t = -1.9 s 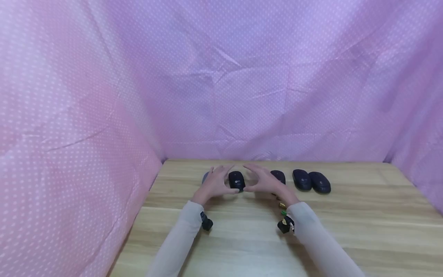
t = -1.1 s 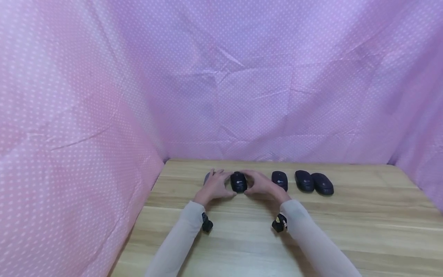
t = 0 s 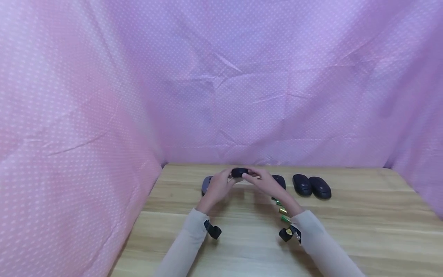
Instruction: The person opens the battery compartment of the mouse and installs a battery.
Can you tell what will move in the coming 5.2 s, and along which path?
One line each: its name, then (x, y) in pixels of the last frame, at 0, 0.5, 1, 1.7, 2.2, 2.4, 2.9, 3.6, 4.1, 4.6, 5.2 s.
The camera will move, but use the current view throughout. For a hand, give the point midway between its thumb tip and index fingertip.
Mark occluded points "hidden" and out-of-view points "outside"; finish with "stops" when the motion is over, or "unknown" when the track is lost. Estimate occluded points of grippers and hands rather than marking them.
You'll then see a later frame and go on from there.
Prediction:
black wireless mouse: (239, 173) (248, 177) (246, 178) (248, 177) (249, 178) (249, 180) (248, 183) (236, 172) (236, 172) (239, 176) (241, 177)
black curved battery cover: hidden (248, 169) (246, 169) (248, 168) (249, 167) (250, 166) (257, 164) (254, 181) (251, 201) (251, 209) (250, 210)
left hand: (240, 175) (249, 171) (243, 169) (243, 169) (244, 169) (245, 171) (246, 174) (231, 164) (231, 165) (236, 168) (238, 169)
right hand: (240, 173) (249, 168) (249, 168) (250, 170) (251, 170) (252, 170) (259, 170) (256, 184) (254, 205) (254, 211) (253, 210)

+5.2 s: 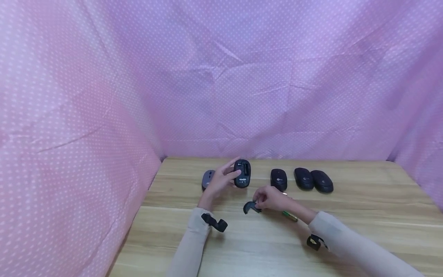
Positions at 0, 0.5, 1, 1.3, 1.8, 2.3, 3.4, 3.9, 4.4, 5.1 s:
black and gold AA battery: hidden hidden (278, 193) (278, 193) (278, 193) (278, 192) (282, 191) (280, 189) (266, 177) (251, 171)
right hand: (254, 206) (256, 203) (273, 190) (280, 191) (284, 196) (285, 196) (289, 192) (282, 188) (271, 175) (254, 165)

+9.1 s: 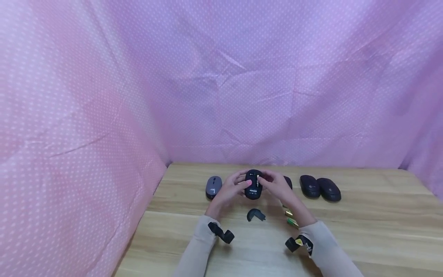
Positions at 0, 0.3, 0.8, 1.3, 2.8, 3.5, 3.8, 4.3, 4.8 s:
black wireless mouse: (253, 185) (255, 185) (253, 186) (249, 182) (248, 176) (248, 178) (248, 177) (250, 179) (251, 181)
black curved battery cover: (255, 213) (255, 213) (255, 213) (255, 213) (254, 212) (261, 204) (263, 184) (265, 167) (262, 162)
black and gold AA battery: (258, 181) (259, 181) (257, 182) (253, 179) (252, 172) (252, 173) (252, 174) (253, 175) (255, 177)
left hand: (250, 178) (251, 178) (249, 179) (245, 176) (244, 170) (243, 171) (243, 171) (245, 173) (247, 175)
right hand: (256, 176) (257, 177) (256, 177) (255, 176) (255, 216) (262, 206) (264, 185) (266, 169) (264, 165)

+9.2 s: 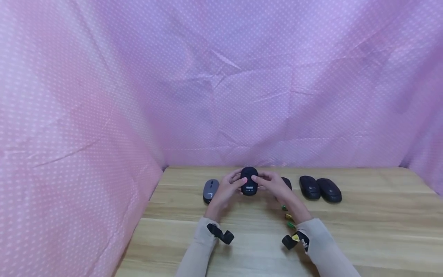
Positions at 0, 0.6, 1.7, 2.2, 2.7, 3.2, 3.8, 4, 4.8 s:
black wireless mouse: (249, 182) (252, 183) (250, 177) (246, 181) (246, 179) (244, 182) (239, 183) (237, 184) (235, 189)
left hand: (245, 175) (248, 176) (244, 176) (239, 179) (239, 178) (241, 185) (236, 187) (235, 188) (234, 191)
right hand: (252, 177) (254, 176) (254, 178) (250, 186) (248, 181) (244, 183) (240, 186) (238, 188) (235, 192)

